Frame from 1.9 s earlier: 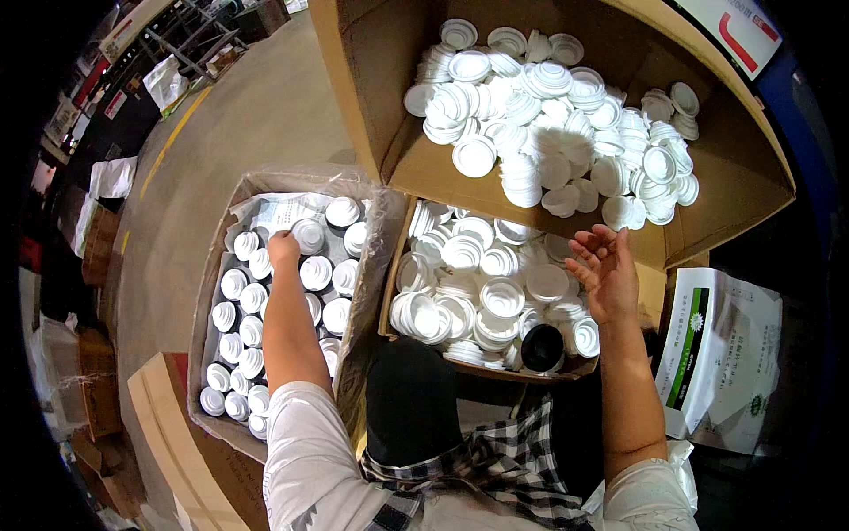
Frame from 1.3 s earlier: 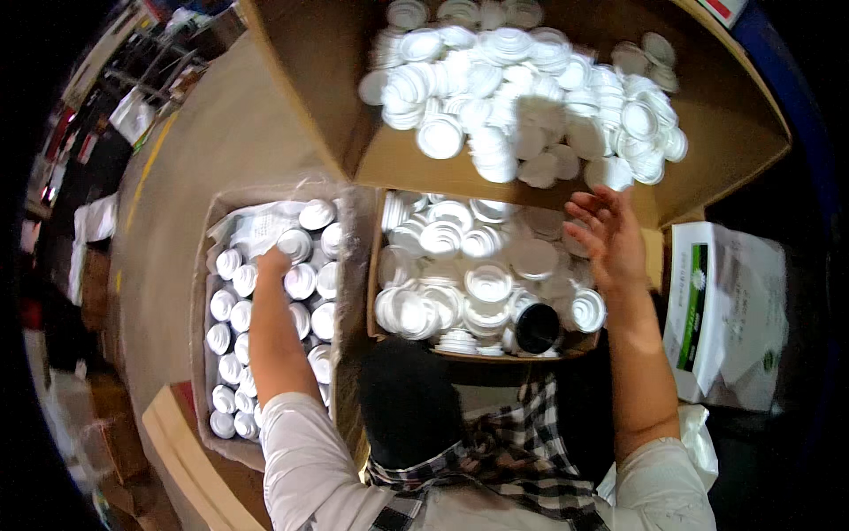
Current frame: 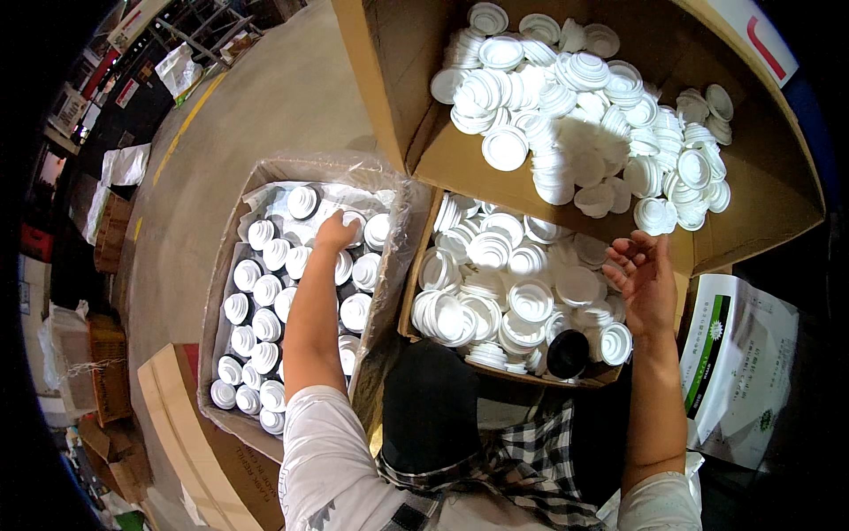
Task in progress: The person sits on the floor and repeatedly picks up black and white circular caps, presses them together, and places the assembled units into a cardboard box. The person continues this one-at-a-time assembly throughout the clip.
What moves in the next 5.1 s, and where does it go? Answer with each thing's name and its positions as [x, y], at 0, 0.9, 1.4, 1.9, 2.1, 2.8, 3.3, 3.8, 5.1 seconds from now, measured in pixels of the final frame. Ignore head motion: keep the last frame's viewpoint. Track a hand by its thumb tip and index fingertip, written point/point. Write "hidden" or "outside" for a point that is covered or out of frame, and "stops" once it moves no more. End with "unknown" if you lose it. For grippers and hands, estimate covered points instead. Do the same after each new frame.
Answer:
black round cap: [568, 353] [568, 359] [550, 283] [555, 285] [555, 288] [556, 285] [556, 288] [557, 283] [345, 210]
white round cap: hidden [564, 280] [615, 249] [629, 259] [625, 269] [590, 302] [581, 294] [577, 289] [346, 205]
left hand: [358, 220]/[339, 211] [567, 338]/[558, 323] [532, 274]/[536, 257] [505, 265]/[547, 254] [506, 266]/[551, 255] [526, 280]/[550, 247] [530, 283]/[550, 247] [579, 298]/[563, 248] [333, 210]/[335, 211]
right hand: [666, 237]/[632, 234] [574, 280]/[584, 277] [621, 247]/[622, 223] [645, 244]/[624, 232] [650, 257]/[631, 233] [563, 325]/[602, 271] [563, 318]/[591, 270] [586, 279]/[596, 250] [596, 259]/[554, 261]

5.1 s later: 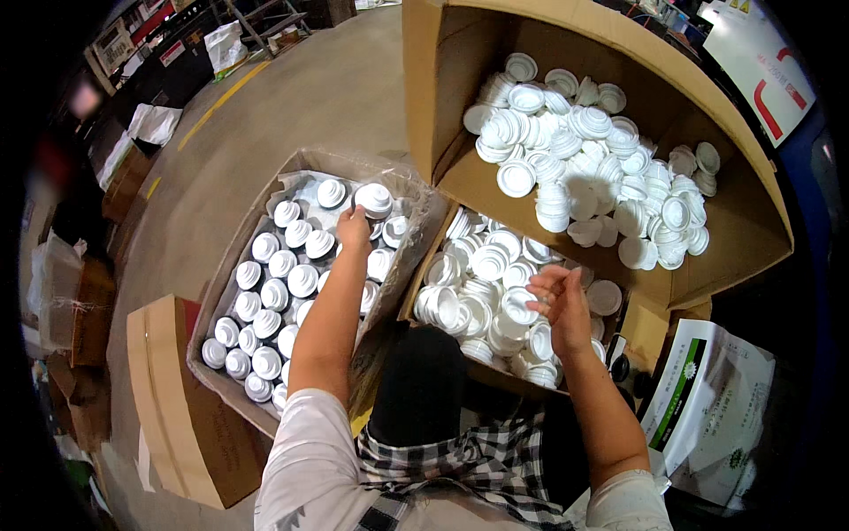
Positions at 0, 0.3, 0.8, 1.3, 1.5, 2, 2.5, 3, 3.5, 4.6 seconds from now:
black round cap: [373, 204] [395, 203] [397, 210] stops
white round cap: [374, 200] [395, 200] [398, 203] [401, 208] stops
left hand: [360, 204]/[360, 207] [383, 205]/[383, 204] [410, 226]/[378, 206] [403, 230]/[395, 213] [406, 229]/[398, 211] [384, 215]/[384, 207] [416, 199]/[415, 192] [580, 373]/[587, 363] [584, 453]/[596, 430] [576, 448]/[589, 446]
right hand: [578, 268]/[545, 269] [575, 271]/[540, 276] [568, 280]/[533, 288] [560, 281]/[528, 289] [556, 282]/[526, 290] [556, 287]/[528, 292] [651, 252]/[634, 250] [728, 340]/[722, 332] [590, 401]/[591, 404] [600, 390]/[601, 393]

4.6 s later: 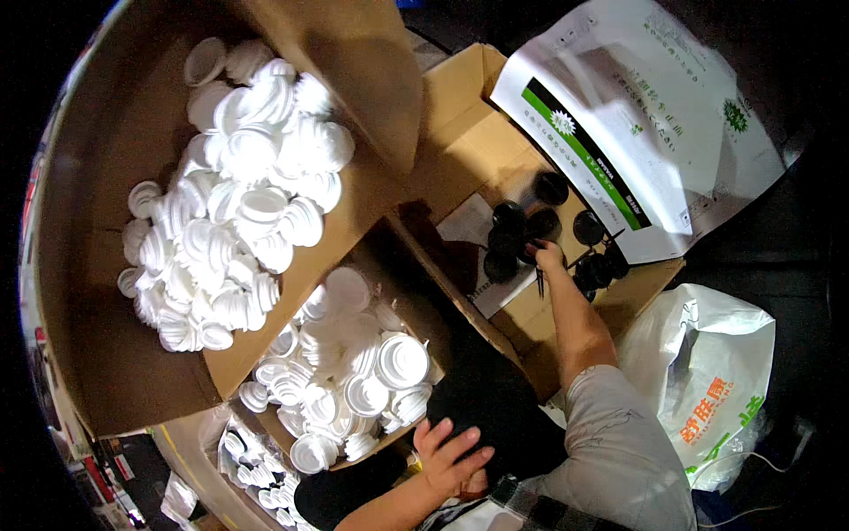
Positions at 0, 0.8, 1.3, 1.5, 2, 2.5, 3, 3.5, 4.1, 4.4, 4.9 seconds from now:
black caps on a plastic sprue: [533, 236] outside outside outside outside outside outside outside outside outside outside
black round cap: hidden hidden hidden hidden hidden hidden hidden outside outside [296, 508] outside
black round cap: hidden hidden hidden hidden hidden hidden hidden hidden outside [310, 514] outside
left hand: [481, 465]/[492, 452] outside/[384, 523] outside outside outside outside outside outside outside [280, 524]/[296, 477] outside
right hand: [529, 244]/[535, 240] outside outside outside outside outside outside outside outside outside outside

